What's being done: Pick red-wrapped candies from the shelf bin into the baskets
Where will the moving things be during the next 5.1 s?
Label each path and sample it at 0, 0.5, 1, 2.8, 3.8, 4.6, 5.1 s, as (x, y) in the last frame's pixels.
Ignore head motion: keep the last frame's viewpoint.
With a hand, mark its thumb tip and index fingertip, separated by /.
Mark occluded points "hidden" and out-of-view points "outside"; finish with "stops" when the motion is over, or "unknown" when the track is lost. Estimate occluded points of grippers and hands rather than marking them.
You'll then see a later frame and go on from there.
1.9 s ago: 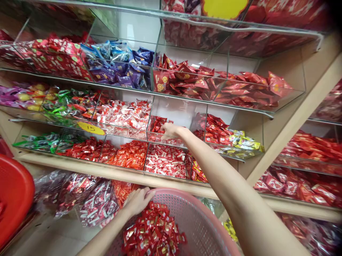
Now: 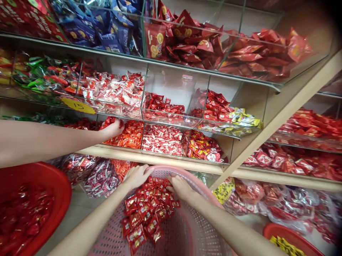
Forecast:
pink perforated plastic basket: (163, 222) (163, 221) (163, 212) (164, 201) (164, 199) (164, 198) (163, 197)
handful of red-wrapped candies: (171, 188) (172, 180) hidden hidden hidden hidden hidden
right hand: (170, 187)/(168, 184) (171, 184)/(176, 182) (167, 185)/(177, 184) (169, 107)/(176, 111) (166, 120)/(167, 108) (170, 103)/(172, 101) (164, 111)/(165, 105)

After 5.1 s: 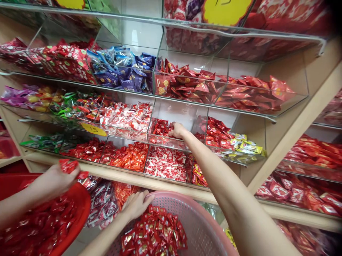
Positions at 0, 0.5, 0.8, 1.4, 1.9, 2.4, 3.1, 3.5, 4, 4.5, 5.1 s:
pink perforated plastic basket: (166, 233) (166, 233) (167, 235) (167, 232) (166, 232) (167, 232) (168, 235) (169, 238) outside outside outside
handful of red-wrapped candies: hidden hidden hidden hidden hidden (170, 131) (171, 130) (171, 129) (173, 185) (175, 220) (171, 220)
right hand: (169, 135)/(170, 129) (171, 137)/(172, 136) (174, 144)/(174, 139) (173, 127)/(174, 128) (164, 136)/(170, 129) (169, 136)/(171, 134) unknown

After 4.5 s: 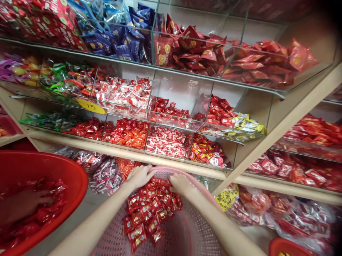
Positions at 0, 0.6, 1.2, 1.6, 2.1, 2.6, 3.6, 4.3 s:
pink perforated plastic basket: (164, 222) (163, 223) (162, 223) (163, 224) (163, 225) (163, 226) hidden (165, 195)
right hand: (172, 187)/(171, 182) (166, 189)/(166, 181) (159, 187)/(162, 179) (149, 202)/(149, 192) (140, 219)/(140, 202) (145, 207)/(140, 196) (172, 152)/(168, 148) (170, 116)/(179, 111)

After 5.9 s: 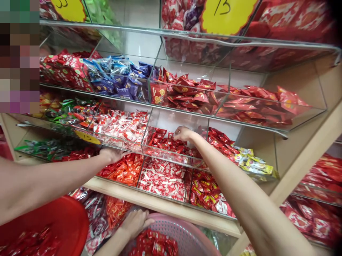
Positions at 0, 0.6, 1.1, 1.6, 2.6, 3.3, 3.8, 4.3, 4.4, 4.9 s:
pink perforated plastic basket: (167, 240) (169, 241) (170, 243) (171, 245) (170, 249) outside outside outside outside outside
handful of red-wrapped candies: hidden hidden hidden (176, 149) hidden (173, 182) outside outside hidden hidden
left hand: (154, 218)/(146, 218) (154, 218)/(150, 220) (155, 218)/(148, 218) (154, 218)/(148, 217) (154, 219)/(147, 217) (117, 156)/(124, 172) (149, 210)/(147, 219) (148, 211)/(146, 221) stops
right hand: (174, 140)/(176, 135) (173, 145)/(174, 140) (174, 140)/(177, 139) (172, 155)/(179, 153) unknown

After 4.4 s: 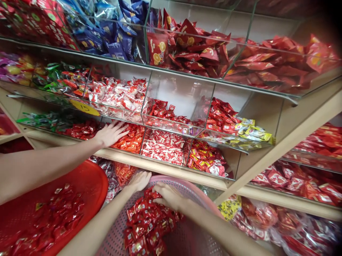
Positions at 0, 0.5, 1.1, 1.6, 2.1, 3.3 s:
right hand: (154, 202)/(154, 195) (152, 203)/(153, 191) (170, 194)/(170, 188) (163, 191)/(168, 183) (179, 200)/(173, 191) (171, 210)/(172, 197)

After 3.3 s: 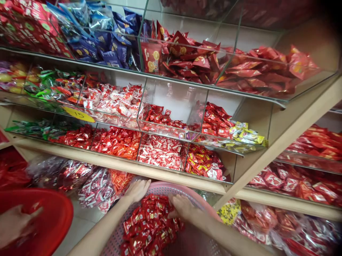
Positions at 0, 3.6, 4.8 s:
pink perforated plastic basket: (166, 228) hidden (170, 197)
right hand: (170, 219)/(170, 204) (176, 125)/(176, 121) (167, 122)/(170, 121)

